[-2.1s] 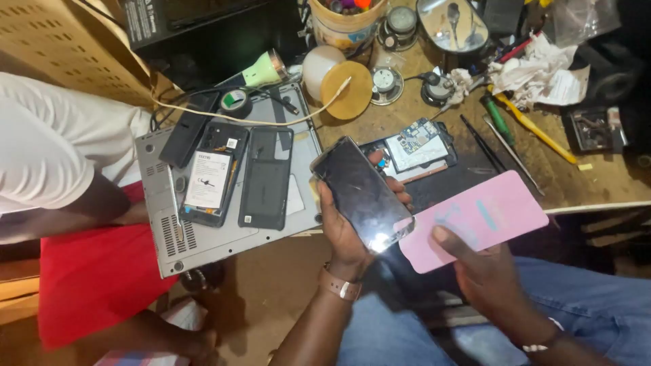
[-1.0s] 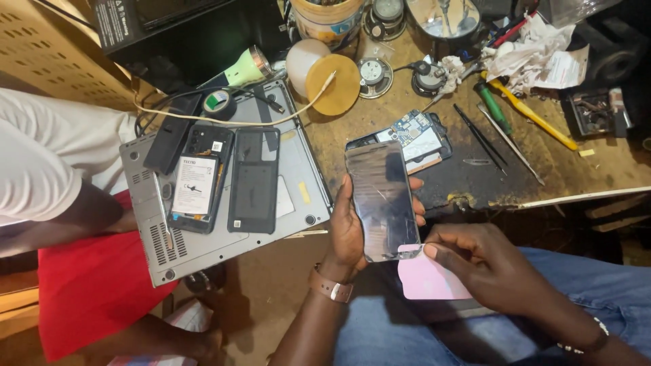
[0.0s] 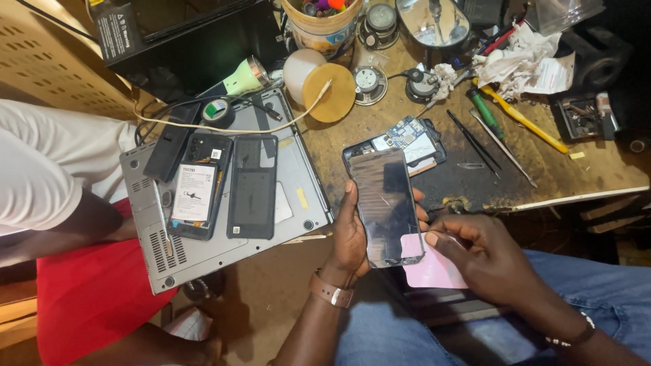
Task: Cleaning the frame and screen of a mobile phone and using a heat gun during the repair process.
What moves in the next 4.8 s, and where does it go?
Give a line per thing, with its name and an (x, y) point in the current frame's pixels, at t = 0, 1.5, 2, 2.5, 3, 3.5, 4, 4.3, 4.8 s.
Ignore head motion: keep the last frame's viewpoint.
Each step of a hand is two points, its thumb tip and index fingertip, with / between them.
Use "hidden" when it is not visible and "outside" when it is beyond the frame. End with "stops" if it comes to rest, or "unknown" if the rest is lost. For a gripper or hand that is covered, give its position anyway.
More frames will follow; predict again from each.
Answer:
cracked phone screen: (388, 208) (386, 215) (391, 217) (395, 218) (391, 221) (386, 220) (391, 219) (391, 223) (398, 221)
pink plastic card: (444, 261) (442, 265) (446, 260) (450, 251) (450, 261) (452, 276) (450, 260) (452, 264) (452, 252)
left hand: (351, 183)/(419, 197) (350, 185)/(406, 181) (353, 184)/(417, 180) (359, 188)/(421, 181) (355, 187)/(419, 188) (349, 186)/(413, 185) (355, 187)/(419, 189) (356, 188)/(419, 190) (360, 189)/(423, 187)
right hand: (426, 236)/(432, 254) (424, 243)/(429, 255) (427, 235)/(429, 249) (433, 232)/(426, 237) (423, 243)/(425, 252) (423, 258)/(426, 269) (429, 234)/(427, 247) (427, 242)/(424, 247) (432, 226)/(432, 231)

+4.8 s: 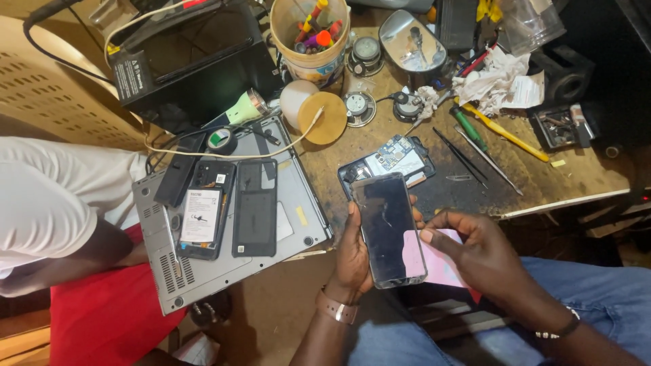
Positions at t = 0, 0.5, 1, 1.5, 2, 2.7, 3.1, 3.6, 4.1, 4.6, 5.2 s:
cracked phone screen: (390, 231) (394, 230) (391, 231) (397, 232) (403, 235) (405, 235) (400, 235) (390, 232) (396, 236) (399, 238) (408, 241)
pink plastic card: (444, 258) (448, 256) (445, 259) (448, 252) (453, 247) (456, 242) (451, 247) (449, 248) (453, 254) (452, 248) (457, 239)
left hand: (352, 203)/(411, 199) (356, 204)/(408, 198) (355, 206)/(412, 208) (359, 204)/(404, 201) (369, 202)/(414, 202) (369, 203)/(417, 204) (361, 201)/(405, 205) (354, 202)/(400, 195) (362, 225)/(360, 202) (365, 211)/(368, 200) (378, 214)/(431, 209)
right hand: (423, 235)/(424, 240) (425, 238)/(435, 238) (424, 238)/(434, 252) (433, 230)/(432, 243) (437, 222)/(435, 234) (440, 219)/(438, 229) (437, 227)/(430, 234) (434, 227)/(432, 236) (436, 229)/(433, 236) (433, 225)/(431, 234) (445, 218)/(436, 223)

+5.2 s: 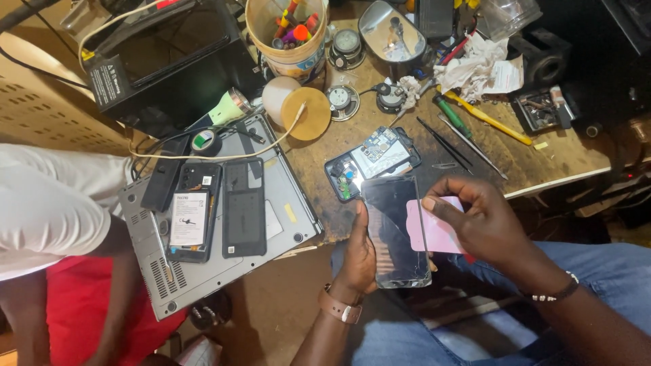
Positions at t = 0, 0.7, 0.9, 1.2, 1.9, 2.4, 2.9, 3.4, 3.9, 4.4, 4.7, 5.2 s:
cracked phone screen: (396, 232) (396, 235) (391, 231) (395, 236) (401, 238) (408, 239) (407, 242) (400, 246) (384, 262) (382, 270) (386, 270) (401, 266)
pink plastic card: (444, 227) (445, 230) (444, 243) (447, 227) (453, 230) (459, 218) (462, 219) (451, 237) (477, 249) (485, 262) (486, 257) (483, 254)
left hand: (364, 206)/(416, 199) (358, 210)/(381, 196) (369, 233)/(356, 207) (357, 209)/(399, 201) (383, 240)/(366, 210) (374, 218)/(429, 222) (372, 212)/(434, 235) (364, 212)/(423, 210) (368, 244)/(354, 217) (360, 257)/(352, 230) (361, 258)/(358, 233) (370, 228)/(412, 230)
right hand: (431, 207)/(423, 212) (431, 208)/(425, 212) (420, 222)/(427, 231) (429, 201)/(432, 211) (431, 205)/(436, 216) (439, 202)/(437, 207) (440, 196)/(443, 206) (432, 214)/(446, 225) (457, 216)/(463, 230) (470, 240)/(472, 251) (468, 230)/(478, 242) (466, 227)/(473, 240)

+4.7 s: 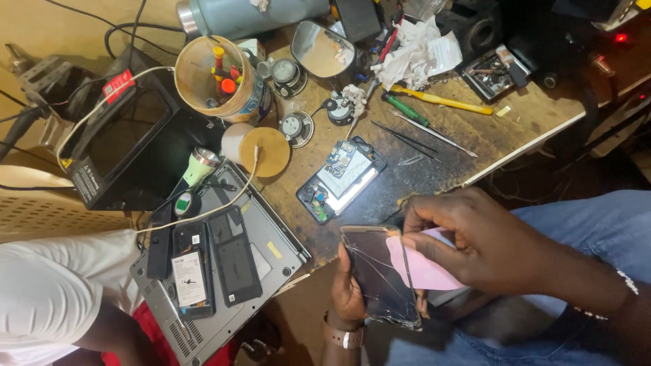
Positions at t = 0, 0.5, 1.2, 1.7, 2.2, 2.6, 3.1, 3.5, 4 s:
cracked phone screen: (380, 277) (384, 273) (392, 272) (379, 256) (374, 251) (371, 252) (355, 241) (340, 243) (336, 238)
pink plastic card: (427, 261) (433, 255) (451, 251) (416, 238) (406, 255) (408, 252) (416, 241) (399, 221) (392, 216)
left hand: (354, 271)/(343, 248) (344, 245)/(389, 234) (359, 265)/(395, 249) (337, 232)/(410, 247) (321, 229)/(373, 210) (357, 245)/(378, 223) (356, 240)/(360, 220) (342, 235)/(329, 209) (335, 236)/(338, 211)
right hand: (402, 240)/(419, 247) (409, 233)/(422, 242) (422, 230)/(439, 240) (393, 221)/(407, 227) (382, 238)/(392, 231) (394, 233)/(381, 205) (386, 216)/(373, 180) (556, 85)/(549, 74) outside/(635, 44)

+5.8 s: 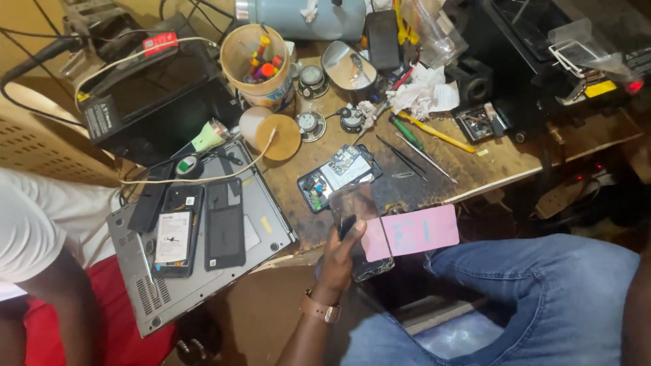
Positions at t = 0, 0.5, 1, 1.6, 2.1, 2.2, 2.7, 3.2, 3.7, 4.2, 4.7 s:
black heat gun: hidden (477, 174) (460, 176) (460, 178) (457, 180) (456, 180) (450, 186) (443, 191) (453, 186) stops
left hand: (359, 221)/(360, 216) (366, 218)/(364, 204) (373, 214)/(370, 194) (376, 214)/(374, 194) (377, 215)/(372, 192) (377, 215)/(374, 193) (379, 215)/(380, 199) (379, 217)/(377, 196) stops

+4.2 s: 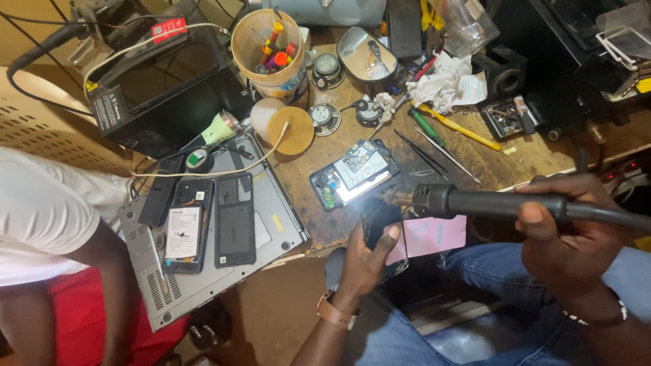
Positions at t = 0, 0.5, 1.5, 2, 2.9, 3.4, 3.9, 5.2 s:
black heat gun: (478, 203) (482, 198) (485, 198) (485, 196) (485, 195) (474, 203) (468, 208) (492, 195)
right hand: (530, 199)/(532, 190) (534, 193)/(535, 185) (534, 191)/(534, 185) (532, 191)/(536, 186) (534, 185)/(534, 183) (523, 201)/(524, 190) (517, 215)/(516, 196) (541, 190)/(540, 184)

